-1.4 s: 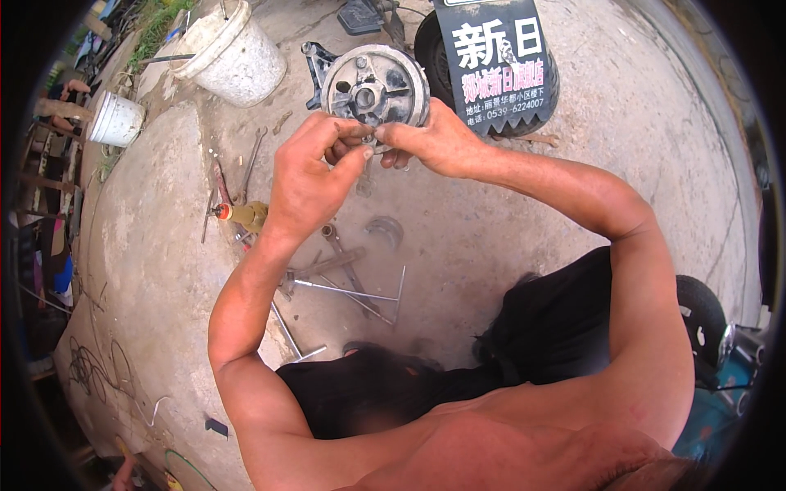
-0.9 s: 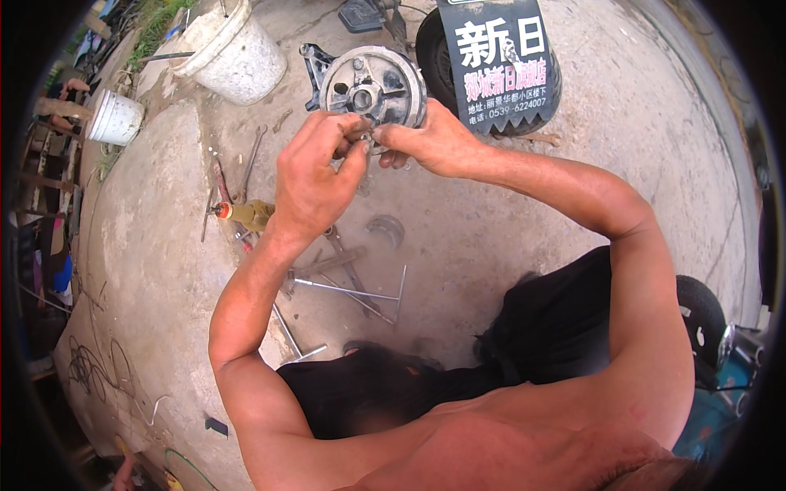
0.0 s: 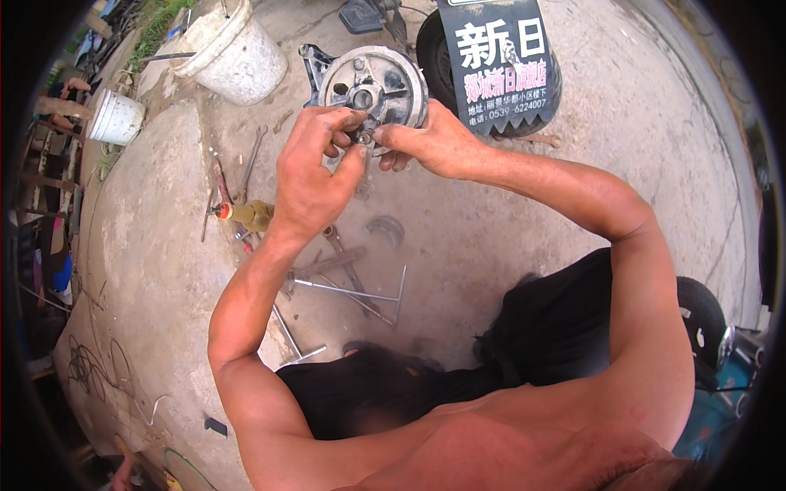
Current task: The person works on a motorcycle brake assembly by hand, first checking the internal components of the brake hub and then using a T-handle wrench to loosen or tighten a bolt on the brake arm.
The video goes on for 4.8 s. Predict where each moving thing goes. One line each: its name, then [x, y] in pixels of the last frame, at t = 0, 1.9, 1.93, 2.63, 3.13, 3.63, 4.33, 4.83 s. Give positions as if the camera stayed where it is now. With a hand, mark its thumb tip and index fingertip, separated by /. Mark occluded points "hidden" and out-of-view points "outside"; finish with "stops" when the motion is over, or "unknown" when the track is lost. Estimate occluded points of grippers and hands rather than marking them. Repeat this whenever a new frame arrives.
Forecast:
round metal brake hub assembly: [370, 92] [368, 93] [366, 95] [373, 94] [375, 88] [377, 102] [401, 108] [418, 114]
left hand: [355, 147]/[358, 116] [362, 149]/[354, 141] [361, 148]/[353, 140] [360, 154]/[347, 137] [369, 152]/[349, 140] [366, 153]/[351, 144] [363, 304]/[356, 288] [403, 326]/[395, 307]
right hand: [380, 134]/[372, 139] [378, 133]/[374, 137] [378, 133]/[373, 137] [383, 117]/[370, 123] [383, 113]/[369, 118] [390, 122]/[373, 118] [417, 139]/[402, 133] [426, 147]/[413, 140]

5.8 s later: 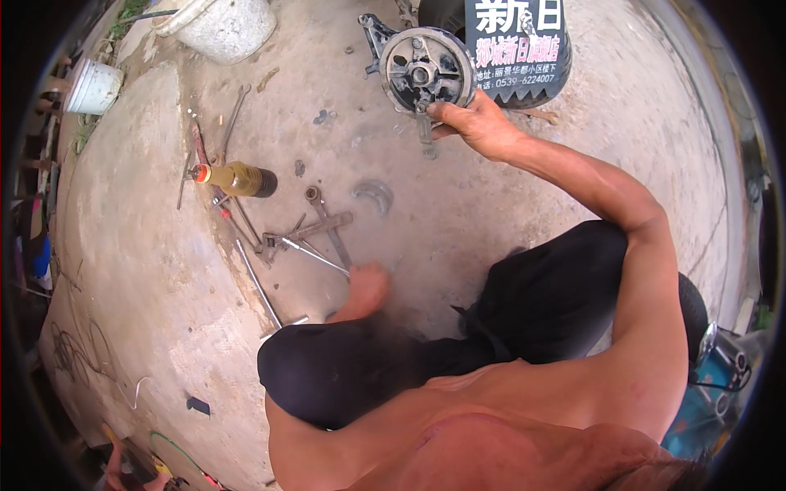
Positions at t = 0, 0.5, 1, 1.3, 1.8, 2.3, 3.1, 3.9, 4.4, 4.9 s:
round metal brake hub assembly: [425, 72] [433, 57] [423, 61] [417, 59] [422, 56] [414, 54] [416, 60] [416, 60] [421, 51] [417, 62]
chrome T-handle socket wrench: [329, 263] [275, 259] [262, 270] [295, 184] [318, 158] [313, 154] [314, 150] [313, 165] [309, 147] [307, 156]
left hand: [385, 286]/[379, 281] [223, 283]/[233, 281] [211, 301]/[229, 288] [185, 256]/[215, 229] [200, 232]/[230, 206] [214, 220]/[243, 199] [236, 219]/[220, 199] [235, 240]/[227, 208] [210, 235]/[211, 201] [218, 230]/[192, 196]
right hand: [431, 106]/[420, 103] [436, 95]/[428, 97] [428, 100]/[425, 106] [423, 101]/[422, 108] [427, 98]/[427, 106] stops

